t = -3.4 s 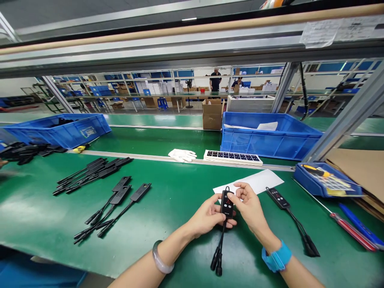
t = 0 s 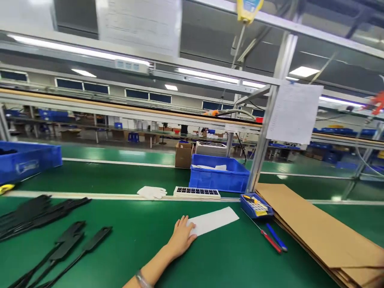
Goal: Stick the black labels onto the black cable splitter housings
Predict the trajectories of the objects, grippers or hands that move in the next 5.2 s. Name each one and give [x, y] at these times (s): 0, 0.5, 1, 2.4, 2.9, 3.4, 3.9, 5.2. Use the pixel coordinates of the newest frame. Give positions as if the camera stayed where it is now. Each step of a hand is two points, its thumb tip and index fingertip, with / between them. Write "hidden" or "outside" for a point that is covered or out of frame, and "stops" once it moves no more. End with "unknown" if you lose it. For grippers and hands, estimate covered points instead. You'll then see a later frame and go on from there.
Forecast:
empty white backing sheet: [211, 221] [212, 222] [225, 170] [205, 167] stops
white sheet of black labels: [197, 191] [197, 191] [197, 191] [179, 232] [176, 224] [189, 230] [186, 231] [182, 235]
left hand: [193, 236]/[195, 227] [187, 233]/[193, 222] [186, 231]/[195, 214] [191, 228]/[190, 210] [185, 226]/[191, 228] unknown

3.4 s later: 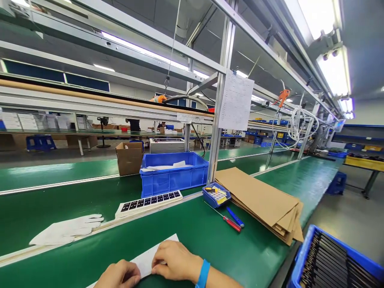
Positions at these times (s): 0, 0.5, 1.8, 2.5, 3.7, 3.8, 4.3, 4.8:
white sheet of black labels: [141, 265] [136, 269] [130, 279] outside [158, 265] [160, 263] [171, 250] [169, 252]
right hand: [152, 274]/[153, 269] [156, 270]/[153, 269] [179, 263]/[176, 266] [171, 256]/[168, 263] [164, 269]/[161, 278] [162, 270]/[160, 277] [165, 264]/[161, 270] [166, 261]/[164, 268]

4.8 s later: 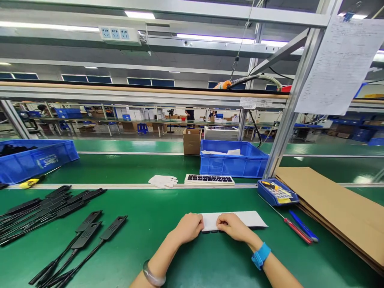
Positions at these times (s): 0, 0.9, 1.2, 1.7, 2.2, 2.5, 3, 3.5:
white sheet of black labels: [223, 221] [223, 226] [222, 224] [218, 224] [213, 225] [215, 225] [215, 224] [214, 222]
left hand: [200, 224]/[201, 229] [205, 230]/[204, 233] [201, 228]/[205, 229] [195, 228]/[198, 227] [207, 228]/[206, 230] stops
right hand: [221, 226]/[219, 230] [217, 229]/[215, 233] [219, 226]/[217, 230] [224, 223]/[223, 228] [218, 230]/[215, 233] [232, 229]/[232, 231] [242, 225]/[244, 228] [246, 222]/[247, 224]

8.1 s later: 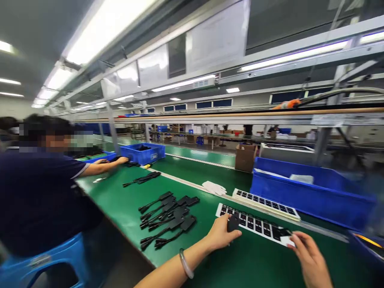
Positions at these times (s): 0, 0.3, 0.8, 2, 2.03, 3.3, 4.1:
black cable splitter: [233, 224] [249, 233] [259, 246] [263, 250] [263, 250] [263, 252] [257, 245]
black label: [278, 236] [275, 234] [266, 247] [263, 249] [263, 249] [264, 254] [258, 245]
left hand: [241, 234]/[234, 225] [258, 239]/[252, 235] [266, 265]/[264, 247] [268, 264]/[268, 249] [268, 264]/[268, 249] [267, 259]/[268, 251] [260, 243]/[262, 244]

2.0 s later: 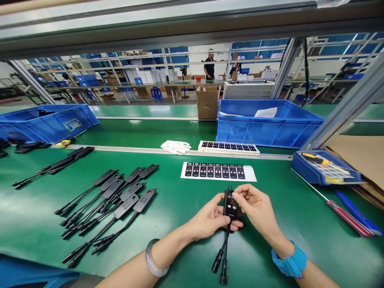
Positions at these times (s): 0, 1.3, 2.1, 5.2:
black cable splitter: [230, 205] [230, 206] [225, 201] [294, 179]
black label: [232, 206] [231, 206] [225, 200] [294, 179]
left hand: [237, 219]/[235, 199] [235, 214]/[235, 199] [227, 199]/[229, 195] outside/[295, 269]
right hand: [234, 192]/[236, 195] [233, 193]/[237, 185] [228, 199]/[222, 183] [259, 178]/[253, 174]

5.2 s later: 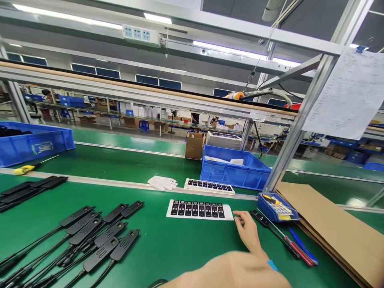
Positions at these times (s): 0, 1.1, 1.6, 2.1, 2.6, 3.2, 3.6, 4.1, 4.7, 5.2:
black cable splitter: [125, 245] hidden hidden [217, 234] [214, 236] [217, 237] [218, 237] [218, 237] [218, 239] [212, 235]
black label: [221, 210] [227, 208] [225, 204] [220, 200] [222, 220] [219, 237] [219, 237] [218, 238] [218, 240] [212, 234]
right hand: [236, 216]/[231, 212] [239, 208]/[236, 211] [235, 204]/[236, 208] [241, 212]/[231, 208] [231, 214]/[229, 217] [220, 224]/[220, 227] [220, 225]/[219, 222] [219, 225]/[221, 222] [219, 225]/[221, 222] [208, 251]/[208, 220]

